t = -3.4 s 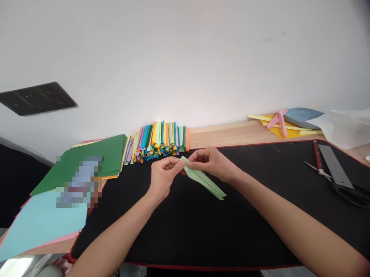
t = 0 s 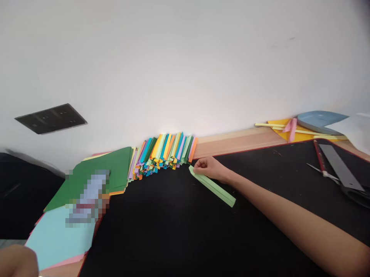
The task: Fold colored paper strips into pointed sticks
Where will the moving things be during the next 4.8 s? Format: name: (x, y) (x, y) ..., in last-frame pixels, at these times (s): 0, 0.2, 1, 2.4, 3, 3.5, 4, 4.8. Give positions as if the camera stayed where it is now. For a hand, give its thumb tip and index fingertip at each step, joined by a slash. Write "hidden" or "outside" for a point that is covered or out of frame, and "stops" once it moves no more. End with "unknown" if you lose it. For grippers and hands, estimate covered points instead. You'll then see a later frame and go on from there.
light green folded paper strip: (213, 187) (213, 186) (208, 188) (209, 191) (213, 199) (217, 201) (222, 204) (219, 203)
right hand: (193, 172)/(198, 173) (194, 172)/(197, 173) (190, 171)/(194, 173) (189, 178)/(193, 176) (192, 181)/(198, 181) (195, 184)/(201, 184) stops

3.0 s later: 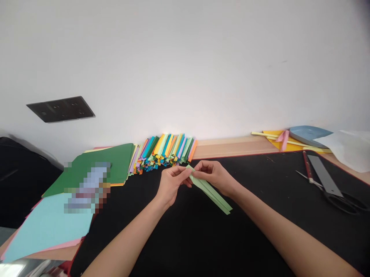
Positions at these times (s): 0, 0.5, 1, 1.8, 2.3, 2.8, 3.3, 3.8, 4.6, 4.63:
light green folded paper strip: (209, 191) (213, 193) (217, 195) (215, 195) (217, 193) (219, 196) (220, 195) (220, 195) (218, 190) (218, 189)
left hand: (193, 170)/(193, 173) (196, 174)/(195, 177) (198, 176)/(197, 179) (197, 175)/(194, 177) (189, 165)/(195, 178) (196, 172)/(195, 188) (191, 168)/(193, 185) (195, 172)/(192, 186) (195, 172)/(191, 181) (195, 171)/(191, 180)
right hand: (192, 173)/(197, 175) (194, 176)/(199, 179) (195, 179)/(202, 180) (195, 177)/(200, 179) (196, 174)/(203, 177) (196, 178)/(202, 182) (197, 175)/(203, 179) (197, 175)/(204, 179) (199, 171)/(198, 174) (199, 172)/(197, 173)

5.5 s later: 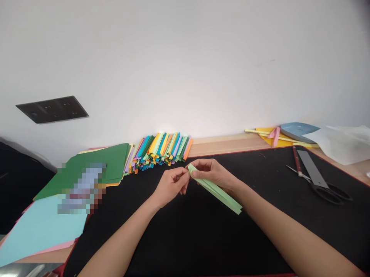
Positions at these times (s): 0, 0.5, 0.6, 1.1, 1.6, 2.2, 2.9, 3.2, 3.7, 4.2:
light green folded paper strip: (214, 190) (203, 192) (202, 191) (187, 192) stops
left hand: (192, 174)/(188, 186) (189, 167)/(192, 181) (187, 165)/(198, 180) (185, 165)/(198, 190) (190, 169)/(197, 192) (186, 167)/(196, 194) (189, 170)/(194, 194) (190, 170)/(198, 191) stops
right hand: (192, 174)/(190, 172) (192, 166)/(195, 168) (193, 164)/(195, 164) (189, 168)/(192, 164) (189, 170)/(192, 166) (189, 171)/(191, 167) (192, 166)/(189, 167) (192, 166)/(189, 167) (193, 166)/(189, 168) (189, 172)/(188, 168)

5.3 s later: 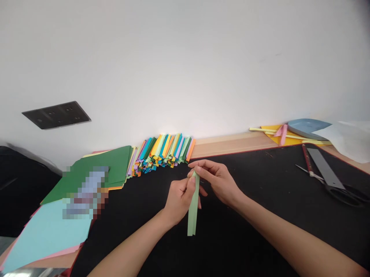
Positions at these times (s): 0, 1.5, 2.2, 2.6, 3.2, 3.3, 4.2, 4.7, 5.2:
left hand: (197, 177)/(207, 196) (192, 172)/(199, 190) (191, 172)/(198, 187) (191, 170)/(196, 183) (196, 175)/(198, 193) (197, 175)/(197, 192) (196, 175)/(199, 187) (198, 180)/(203, 194) (199, 181)/(202, 193)
right hand: (195, 167)/(190, 168) (191, 176)/(188, 167) (194, 175)/(190, 165) (194, 168)/(190, 169) (192, 169)/(195, 177) (193, 168)/(195, 176) (197, 171)/(195, 177) (199, 174)/(201, 181) (197, 175)/(198, 179)

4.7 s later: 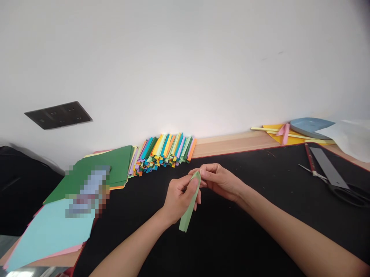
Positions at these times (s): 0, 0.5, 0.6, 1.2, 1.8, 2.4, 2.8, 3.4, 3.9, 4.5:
left hand: (199, 179)/(204, 194) (200, 180)/(203, 192) (199, 180)/(204, 191) (199, 180)/(200, 198) (198, 179)/(197, 195) (203, 180)/(205, 195) (205, 183)/(206, 197) (202, 178)/(206, 192) (205, 179)/(202, 195) (198, 174)/(199, 185)
right hand: (200, 173)/(202, 180) (198, 174)/(199, 178) (198, 174)/(200, 179) (197, 175)/(199, 179) (195, 170)/(198, 176) (196, 167)/(198, 172) (196, 167)/(200, 174) (195, 166)/(193, 173) (192, 173)/(195, 171) (195, 165)/(194, 170)

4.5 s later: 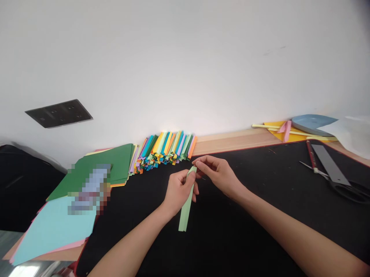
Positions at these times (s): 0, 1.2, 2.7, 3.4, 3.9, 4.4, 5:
right hand: (195, 162)/(194, 167) (195, 166)/(199, 179) (195, 166)/(199, 178) (195, 170)/(199, 179) (194, 168)/(201, 179) (194, 166)/(199, 177) (194, 165)/(200, 176)

